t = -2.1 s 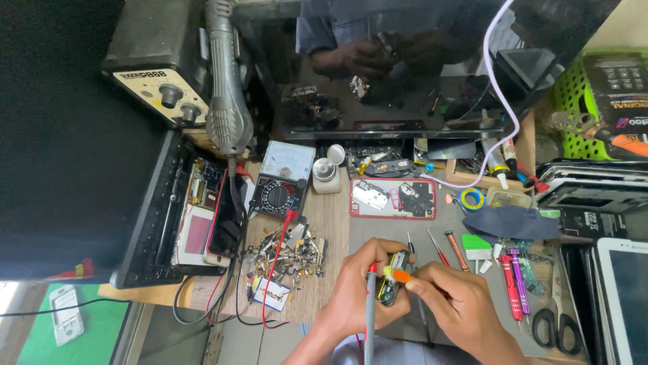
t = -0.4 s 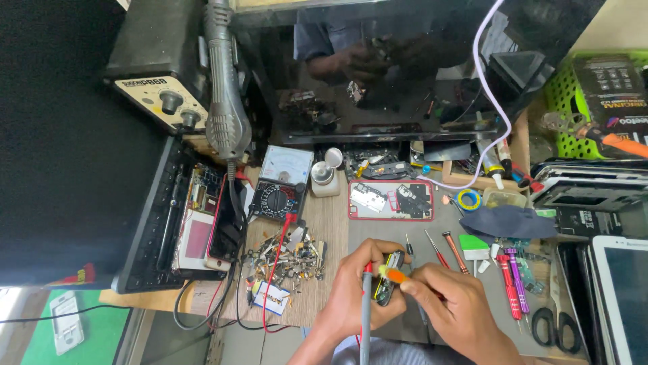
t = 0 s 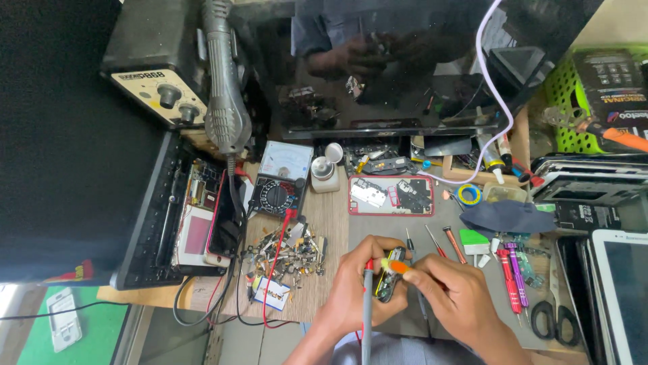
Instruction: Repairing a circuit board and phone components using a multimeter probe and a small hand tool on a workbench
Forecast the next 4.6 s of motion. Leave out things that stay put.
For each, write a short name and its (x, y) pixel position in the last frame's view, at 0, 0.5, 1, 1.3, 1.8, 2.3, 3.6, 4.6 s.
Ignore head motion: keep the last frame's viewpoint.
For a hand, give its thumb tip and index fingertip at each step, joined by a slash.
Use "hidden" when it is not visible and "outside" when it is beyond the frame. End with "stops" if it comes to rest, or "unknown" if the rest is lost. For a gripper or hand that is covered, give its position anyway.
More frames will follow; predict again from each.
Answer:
orange-handled brush: (400, 268) (401, 271) (402, 271) (403, 268) (404, 266) (404, 267) (429, 276) (434, 280)
black and yellow phone component: (389, 277) (390, 279) (391, 278) (393, 276) (394, 275) (395, 276) (392, 278) (403, 276)
gray and red multimeter probe: (368, 307) (368, 308) (370, 308) (373, 306) (374, 306) (374, 307) (368, 310) (381, 308)
right hand: (409, 274)/(422, 287) (411, 277)/(420, 287) (413, 278)/(421, 287) (413, 273)/(420, 283) (415, 272)/(422, 282) (414, 273)/(424, 284) (429, 258)/(425, 292) (436, 256)/(427, 291)

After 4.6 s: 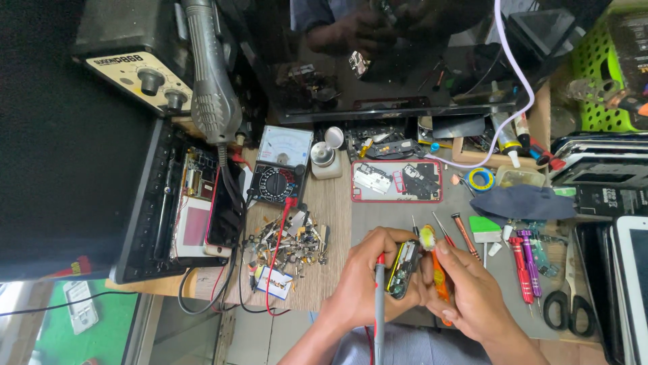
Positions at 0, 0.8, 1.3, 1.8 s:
orange-handled brush: (437, 270) (419, 263) stops
right hand: (441, 246)/(430, 281) (433, 271)/(429, 277) stops

